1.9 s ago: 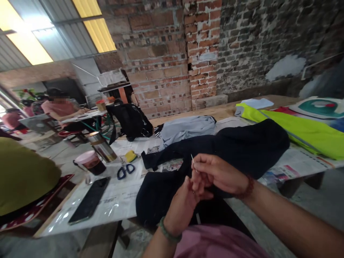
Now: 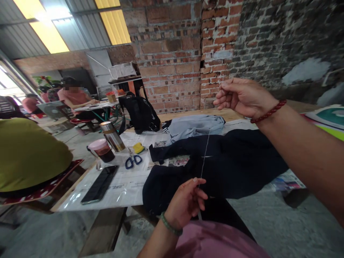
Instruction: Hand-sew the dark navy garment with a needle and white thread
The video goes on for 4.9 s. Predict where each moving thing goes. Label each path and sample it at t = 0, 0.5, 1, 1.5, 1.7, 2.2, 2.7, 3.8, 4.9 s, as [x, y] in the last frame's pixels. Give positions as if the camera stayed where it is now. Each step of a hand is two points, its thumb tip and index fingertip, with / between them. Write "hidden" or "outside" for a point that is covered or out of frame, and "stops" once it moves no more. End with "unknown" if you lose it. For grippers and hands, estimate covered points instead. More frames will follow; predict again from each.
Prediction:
sewing needle with white thread: [222, 85] [224, 87] [233, 80] [235, 78] [237, 76] [240, 79] [249, 88] [283, 59] [277, 40]
left hand: [197, 178]/[205, 182] [195, 177]/[206, 181] [191, 175]/[209, 183] [191, 177]/[210, 185] [192, 178]/[208, 183] [197, 182]/[204, 183] [194, 180]/[199, 183] [192, 182]/[197, 187] [203, 210]/[200, 178]
right hand: [222, 88]/[222, 89] [226, 90]/[225, 91] [232, 87]/[231, 87] [235, 86]/[235, 86] [236, 85]/[236, 85] [240, 87]/[239, 88] [248, 96]/[249, 96] [271, 74]/[276, 69] [266, 55]/[267, 54]

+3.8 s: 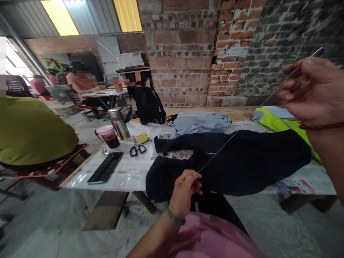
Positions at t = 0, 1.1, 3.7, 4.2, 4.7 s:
dark navy garment: [226, 163] [226, 163] [226, 163] [226, 163] [219, 161]
sewing needle with white thread: [314, 54] [311, 33] [319, 50] [291, 88] [275, 109]
left hand: [197, 173]/[201, 178] [208, 198]/[206, 169] [181, 182]/[184, 178] [162, 170]/[163, 167] [193, 151]/[193, 157]
right hand: [296, 70]/[304, 66] [294, 49]/[297, 48] [305, 66]/[309, 67] unknown

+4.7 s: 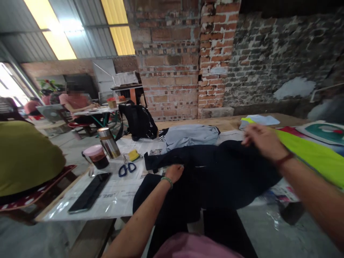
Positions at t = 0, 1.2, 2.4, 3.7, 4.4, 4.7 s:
dark navy garment: [209, 176] [190, 164] [203, 155] [204, 152] stops
sewing needle with white thread: [247, 126] [187, 152] [185, 158] stops
left hand: [184, 167]/[183, 174] [186, 159]/[187, 159] [186, 162]/[186, 163] [186, 160]/[187, 162] [185, 157]/[184, 160] [185, 157]/[184, 160]
right hand: [244, 131]/[239, 132] [188, 152]/[188, 154] [189, 156]/[186, 157] [188, 158]/[187, 162] [189, 158]/[184, 155] [188, 160]/[184, 155]

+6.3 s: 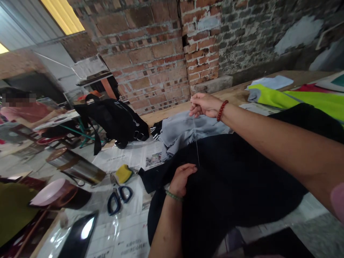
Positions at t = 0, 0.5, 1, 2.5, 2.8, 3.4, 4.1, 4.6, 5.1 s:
dark navy garment: [234, 181] [235, 182] [233, 182] [240, 174] [240, 172] [236, 179] [234, 178] [236, 180] [233, 181]
sewing needle with white thread: [192, 102] [200, 69] [202, 139] [201, 172] [199, 171] [198, 169] [199, 168] [201, 168] [197, 161]
left hand: [197, 169]/[196, 166] [198, 170]/[197, 167] [196, 174]/[196, 173] [201, 174]/[201, 175] [196, 171]/[199, 171] [195, 171]/[200, 172] [195, 170]/[200, 169] [196, 169]/[201, 169] [196, 167]/[196, 168]
right hand: [190, 101]/[191, 102] [202, 69]/[201, 73] [202, 141]/[202, 144] [203, 174]/[201, 179] [210, 158]/[205, 154] [208, 157]/[200, 154] [197, 156]/[196, 165] [201, 163]/[201, 164] [195, 155]/[198, 160]

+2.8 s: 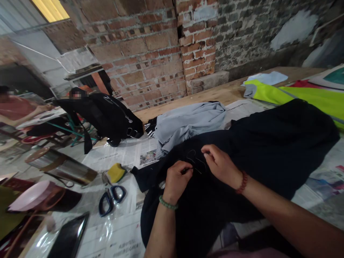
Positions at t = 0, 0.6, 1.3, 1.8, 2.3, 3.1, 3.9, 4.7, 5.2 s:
dark navy garment: [235, 169] [231, 177] [229, 176] [231, 178] [228, 179] [228, 182] [228, 176] stops
sewing needle with white thread: [193, 169] [193, 168] [194, 166] [195, 167] [192, 159] [191, 161] [182, 132] [173, 94] [185, 104]
left hand: [191, 170]/[194, 170] [190, 169]/[195, 170] [189, 168]/[195, 168] [191, 168]/[196, 167] [191, 166]/[191, 166] [190, 166]/[191, 165] [191, 165]/[188, 166] stops
right hand: [205, 156]/[200, 152] [203, 155]/[195, 151] [191, 154]/[191, 163] [196, 161]/[196, 163] [190, 153]/[192, 158] [194, 162]/[191, 160] [182, 133]/[183, 134] [174, 95]/[173, 98] [185, 106]/[185, 109]

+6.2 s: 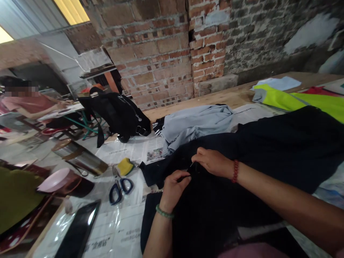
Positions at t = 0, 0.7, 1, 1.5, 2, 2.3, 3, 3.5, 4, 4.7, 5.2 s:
dark navy garment: [232, 186] [233, 186] [235, 185] [234, 187] [238, 172] [237, 173] [233, 183] [232, 182] [231, 180] [239, 171] [244, 176]
sewing needle with white thread: [192, 164] [194, 172] [195, 169] [192, 170] [193, 172] [195, 173] [188, 127] [189, 99] [193, 119] [226, 135] [221, 140]
left hand: [190, 179]/[191, 177] [193, 176]/[194, 176] [194, 176]/[196, 176] [192, 174]/[192, 175] [193, 175]/[193, 175] [196, 175]/[195, 176] [195, 174]/[194, 174] [194, 174]/[194, 174] [190, 177]/[190, 171] [203, 161]/[204, 157] [204, 171]/[203, 168]
right hand: [198, 161]/[192, 162] [196, 168]/[193, 172] [195, 164]/[190, 168] [196, 165]/[185, 162] [195, 176]/[193, 177] [199, 177]/[197, 178] [189, 124]/[190, 125] [189, 99]/[189, 100] [194, 118]/[193, 121] [227, 136]/[223, 133] [223, 141]/[218, 141]

